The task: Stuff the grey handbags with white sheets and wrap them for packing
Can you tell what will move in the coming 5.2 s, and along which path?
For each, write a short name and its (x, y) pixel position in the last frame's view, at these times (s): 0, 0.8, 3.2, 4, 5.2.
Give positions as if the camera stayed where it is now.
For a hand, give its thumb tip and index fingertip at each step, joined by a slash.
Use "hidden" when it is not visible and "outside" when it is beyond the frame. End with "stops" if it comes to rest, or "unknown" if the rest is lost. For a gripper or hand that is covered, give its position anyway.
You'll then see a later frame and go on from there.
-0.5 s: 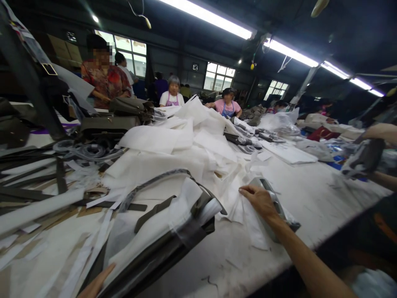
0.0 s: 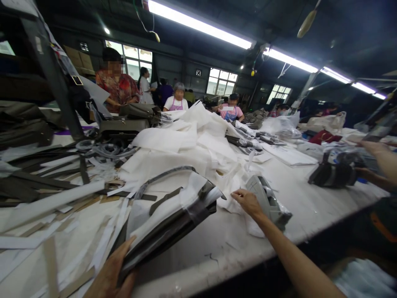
grey handbag wrapped in white sheet: (171, 219) (171, 221) (181, 233) (174, 234) (174, 225)
translucent white wrapping strip: (234, 205) (249, 213) (139, 283) (139, 250) (144, 260)
left hand: (126, 265)/(129, 240) (129, 266)/(131, 240) (135, 272)/(146, 249) (121, 279)/(140, 248) (114, 273)/(123, 243)
right hand: (232, 195)/(231, 197) (263, 203)/(265, 204) (134, 246)/(136, 248) (170, 180)/(169, 177) (137, 283)/(143, 293)

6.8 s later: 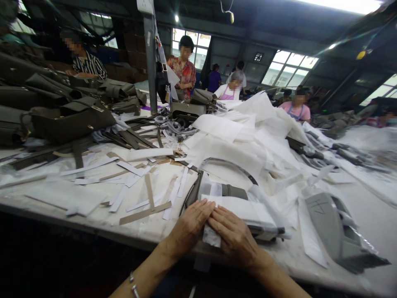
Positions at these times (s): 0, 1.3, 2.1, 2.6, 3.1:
translucent white wrapping strip: (212, 223) (211, 227) (213, 236) (213, 211) (215, 208)
left hand: (203, 218)/(215, 206) (205, 221)/(215, 218) (212, 215)/(212, 217) (206, 222)/(216, 216) (216, 217)/(214, 215)
right hand: (218, 234)/(207, 219) (216, 248)/(205, 247) (221, 258)/(215, 266) (218, 213)/(215, 217) (217, 205)/(217, 212)

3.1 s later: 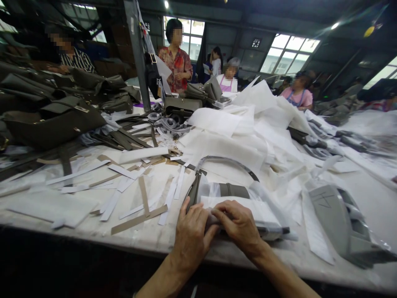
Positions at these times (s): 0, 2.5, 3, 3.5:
translucent white wrapping strip: (212, 211) hidden (210, 201) (214, 204)

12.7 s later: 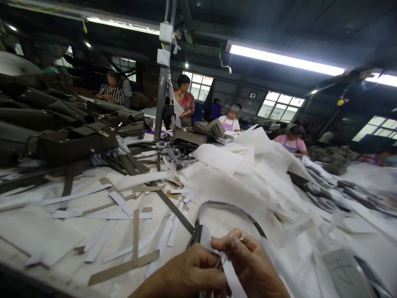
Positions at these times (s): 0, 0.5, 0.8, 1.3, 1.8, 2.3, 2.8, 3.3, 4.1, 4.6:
grey handbag wrapped in white sheet: (239, 277) (212, 233) (215, 228) (213, 228) (209, 231) (204, 233) (213, 252) (213, 256) (206, 249) (207, 254)
small hang tag with string: (208, 240) (190, 219) hidden hidden hidden (200, 216) (197, 214) (196, 224) (194, 228) (193, 228)
left hand: (229, 281)/outside (191, 218)/(194, 218) (199, 222)/(201, 217) (193, 225)/(198, 225) (190, 227)/(194, 227) (196, 211)/(192, 222) (197, 213)/(194, 219) (193, 210)/(194, 216) (189, 224)/(192, 214) (192, 224)/(191, 223)
right hand: (232, 237)/(226, 247) (209, 209)/(213, 216) (210, 224)/(208, 226) (203, 228)/(202, 231) (197, 222)/(201, 231) (206, 226)/(197, 223) (200, 208)/(202, 218) (194, 217)/(196, 220) stops

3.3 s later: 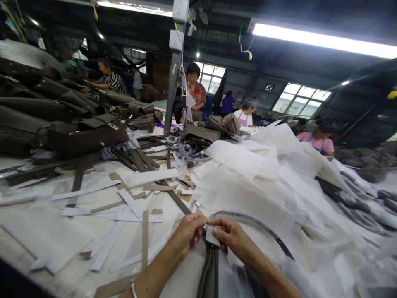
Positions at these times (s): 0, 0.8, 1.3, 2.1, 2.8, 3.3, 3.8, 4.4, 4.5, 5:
grey handbag wrapped in white sheet: (234, 280) (224, 268) (225, 273) (222, 277) (217, 249) (231, 249) (243, 249) outside outside outside
small hang tag with string: (212, 235) (209, 239) (208, 239) (198, 241) (194, 235) (195, 231) (195, 231) (195, 231) (195, 231) hidden
coiled grey strap in plastic wrap: hidden hidden hidden hidden (187, 153) (191, 150) (205, 171) (238, 221) (242, 235) (246, 247)
left hand: (209, 219)/(208, 225) (203, 234)/(206, 222) (207, 235)/(206, 232) (198, 230)/(197, 231) (185, 221)/(188, 224) (196, 156)/(195, 155) unknown
right hand: (210, 228)/(211, 230) (208, 231)/(209, 230) (208, 229)/(209, 232) (205, 231)/(204, 233) (206, 233)/(201, 234) unknown

